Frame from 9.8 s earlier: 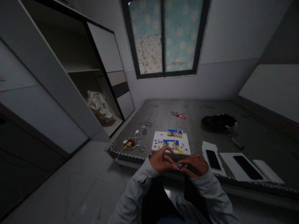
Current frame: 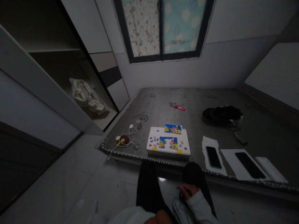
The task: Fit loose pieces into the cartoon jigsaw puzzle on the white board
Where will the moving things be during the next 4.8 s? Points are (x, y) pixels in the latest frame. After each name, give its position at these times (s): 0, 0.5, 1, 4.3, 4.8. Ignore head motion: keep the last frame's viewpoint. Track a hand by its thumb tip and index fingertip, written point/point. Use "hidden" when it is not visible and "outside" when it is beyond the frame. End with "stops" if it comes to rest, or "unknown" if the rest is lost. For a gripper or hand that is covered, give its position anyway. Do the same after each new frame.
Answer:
right hand: (180, 186)/(176, 191) (180, 187)/(176, 191) (187, 160)/(187, 162) unknown

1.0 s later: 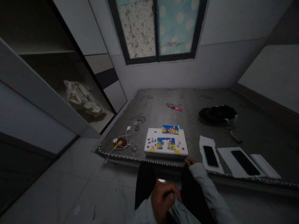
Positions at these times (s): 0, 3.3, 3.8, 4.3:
left hand: (175, 195)/(181, 209) (160, 155)/(162, 146) stops

